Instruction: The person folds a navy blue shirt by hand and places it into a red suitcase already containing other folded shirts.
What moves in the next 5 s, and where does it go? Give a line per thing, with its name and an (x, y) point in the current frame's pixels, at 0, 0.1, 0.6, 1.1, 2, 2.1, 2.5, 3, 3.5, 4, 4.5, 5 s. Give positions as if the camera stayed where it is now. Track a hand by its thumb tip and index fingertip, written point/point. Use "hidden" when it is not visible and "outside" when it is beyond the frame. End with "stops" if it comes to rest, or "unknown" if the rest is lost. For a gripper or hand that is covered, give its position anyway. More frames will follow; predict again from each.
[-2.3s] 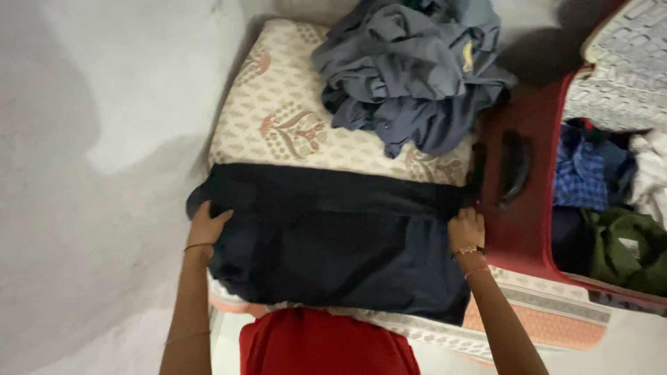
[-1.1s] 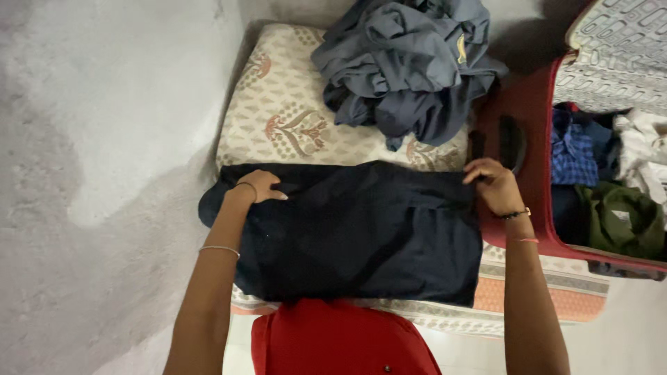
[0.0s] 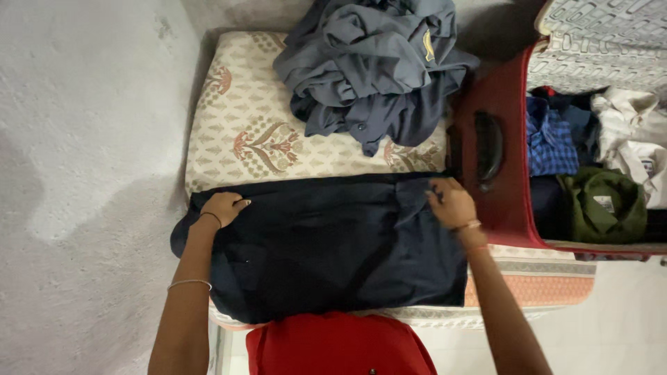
navy blue shirt: (325, 245) (322, 244) (326, 243) (325, 241) (322, 240) (326, 244) (332, 244) (317, 249) (321, 230) (319, 220) stops
left hand: (249, 203)/(240, 206) (248, 202)/(240, 204) (249, 194)/(237, 199) (245, 183)/(233, 191) (233, 193)/(227, 192) (222, 209)/(217, 209) (238, 280)/(228, 283) (238, 274)/(249, 278) (232, 250)/(222, 256) (301, 257)/(299, 236) (298, 274)/(300, 241) (250, 276)/(276, 256)
right hand: (427, 193)/(433, 182) (409, 195)/(426, 192) (454, 199)/(455, 196) (413, 208)/(417, 201) (307, 270)/(300, 262) (279, 284)/(275, 273) (247, 301)/(250, 265) (239, 219)/(236, 193) (251, 214)/(246, 176) (414, 259)/(415, 240) (468, 225)/(471, 217) (461, 245)/(461, 248)

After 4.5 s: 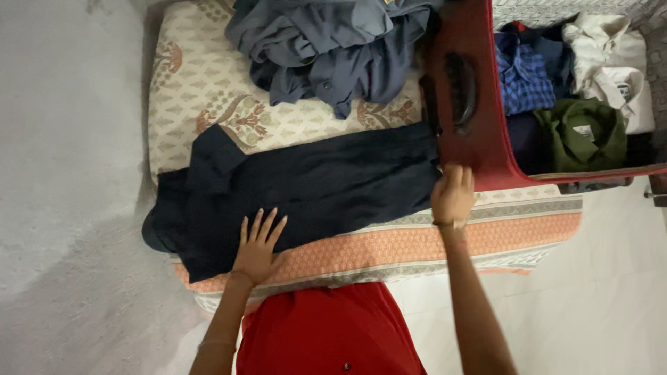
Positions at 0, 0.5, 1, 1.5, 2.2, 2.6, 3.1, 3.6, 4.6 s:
navy blue shirt: (300, 195) (305, 199) (300, 205) (312, 204) (301, 202) (303, 207) (294, 206) (301, 208) (292, 206)
left hand: (286, 252)/(284, 218) (239, 262)/(262, 238) (234, 250)/(235, 237) (227, 227)/(232, 213) (221, 219)/(223, 215) (220, 213)/(234, 223) (202, 235)/(224, 232) (234, 239)/(228, 237) (278, 217)/(250, 203)
right hand: (448, 178)/(450, 170) (446, 202)/(446, 206) (318, 204)/(309, 186) (242, 179)/(223, 171) (363, 250)/(350, 239) (368, 217)/(350, 202) (395, 225)/(379, 215) (414, 210)/(407, 202) (418, 202)/(421, 192)

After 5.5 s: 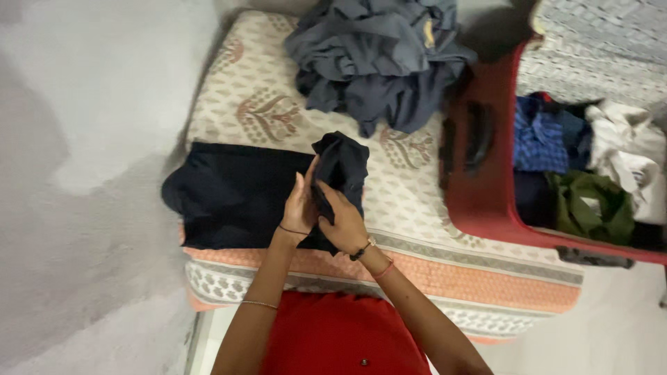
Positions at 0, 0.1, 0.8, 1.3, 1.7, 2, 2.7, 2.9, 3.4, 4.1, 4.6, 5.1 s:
navy blue shirt: (273, 196) (266, 196) (256, 197) (267, 197) (269, 193) (271, 197) (273, 195) (273, 196) (264, 197) (287, 207) (314, 213) (310, 213)
left hand: (296, 173)/(318, 157) (279, 175)/(306, 159) (190, 188)/(199, 182) (213, 154)/(217, 156) (198, 146)/(200, 148) (215, 147)/(214, 145) (225, 235)/(207, 236) (218, 238)/(208, 244) (188, 238)/(190, 238) (237, 221)/(228, 210) (258, 203)/(255, 200) (320, 206)/(324, 196)
right hand: (321, 219)/(320, 181) (308, 219)/(305, 181) (247, 223)/(244, 206) (348, 177)/(352, 170) (349, 156)/(348, 159) (342, 155)/(348, 160) (348, 214)/(350, 218) (348, 213)/(348, 226) (331, 226)/(337, 221) (354, 209)/(357, 202) (381, 223)/(393, 213) (384, 220)/(390, 216)

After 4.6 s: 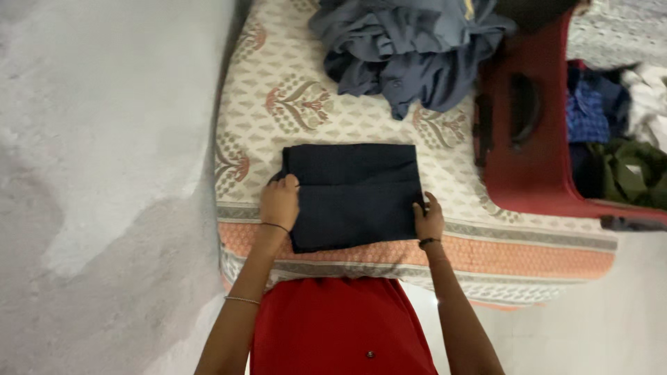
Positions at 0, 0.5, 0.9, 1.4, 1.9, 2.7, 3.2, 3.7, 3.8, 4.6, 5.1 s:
navy blue shirt: (351, 196) (347, 196) (349, 190) (342, 192) (358, 182) (354, 192) (359, 191) (353, 156) (347, 158) stops
left hand: (297, 188)/(294, 185) (364, 188)/(367, 178) (404, 148)/(407, 145) (411, 139)/(409, 135) (408, 155)/(409, 137) (297, 200)/(274, 175) (294, 185)/(283, 180) (276, 139)/(263, 139) (278, 148)/(253, 144) (283, 200)/(280, 203) (287, 196)/(286, 200)
right hand: (416, 203)/(427, 192) (417, 199)/(422, 196) (426, 216)/(427, 220) (418, 220)/(419, 229) (422, 200)/(433, 187) (412, 210)/(429, 196) (421, 187)/(415, 178) (422, 167)/(424, 149) (418, 170)/(420, 159) (408, 201)/(407, 204) (410, 203)/(409, 210)

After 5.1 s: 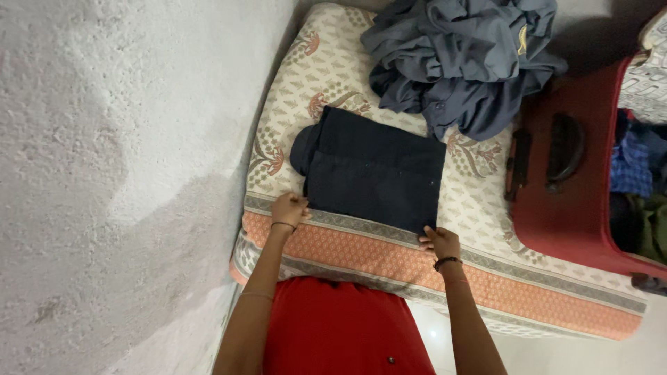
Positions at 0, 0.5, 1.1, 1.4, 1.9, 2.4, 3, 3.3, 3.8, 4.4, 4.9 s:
left hand: (306, 201)/(305, 205) (315, 200)/(306, 203) (365, 194)/(368, 169) (349, 164)/(338, 137) (363, 140)/(358, 115) (357, 139)/(349, 114) (344, 186)/(333, 157) (326, 192)/(317, 165) (316, 209)/(305, 206) (322, 228)/(339, 205) (322, 220)/(346, 203)
right hand: (427, 229)/(425, 235) (406, 218)/(417, 202) (362, 206)/(372, 183) (369, 213)/(374, 187) (406, 159)/(417, 142) (424, 162)/(438, 151) (413, 225)/(429, 204) (428, 223)/(453, 215) (393, 233)/(397, 212) (415, 232)/(404, 213) (433, 229)/(424, 214)

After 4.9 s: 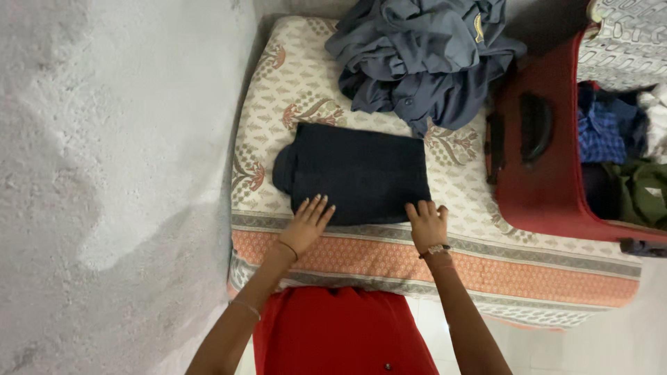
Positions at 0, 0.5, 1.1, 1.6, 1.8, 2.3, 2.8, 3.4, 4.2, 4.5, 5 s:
navy blue shirt: (357, 175) (361, 187) (358, 187) (359, 184) (355, 185) (356, 189) (361, 187) (361, 187) (357, 192) (366, 187) (361, 184)
left hand: (311, 227)/(331, 206) (324, 198)/(324, 179) (318, 177)/(316, 177) (352, 215)/(351, 186) (352, 220)/(346, 184) (357, 226)/(342, 179) (362, 186)/(359, 161) (340, 164)/(330, 141) (360, 189)/(358, 172) (377, 180)/(372, 174) (374, 172)/(397, 179)
right hand: (419, 220)/(408, 206) (415, 210)/(407, 195) (399, 186)/(398, 172) (372, 217)/(368, 209) (423, 189)/(427, 183) (429, 206)/(432, 209) (373, 185)/(381, 162) (411, 167)/(418, 150) (421, 200)/(430, 193) (427, 192)/(428, 178) (385, 193)/(397, 158)

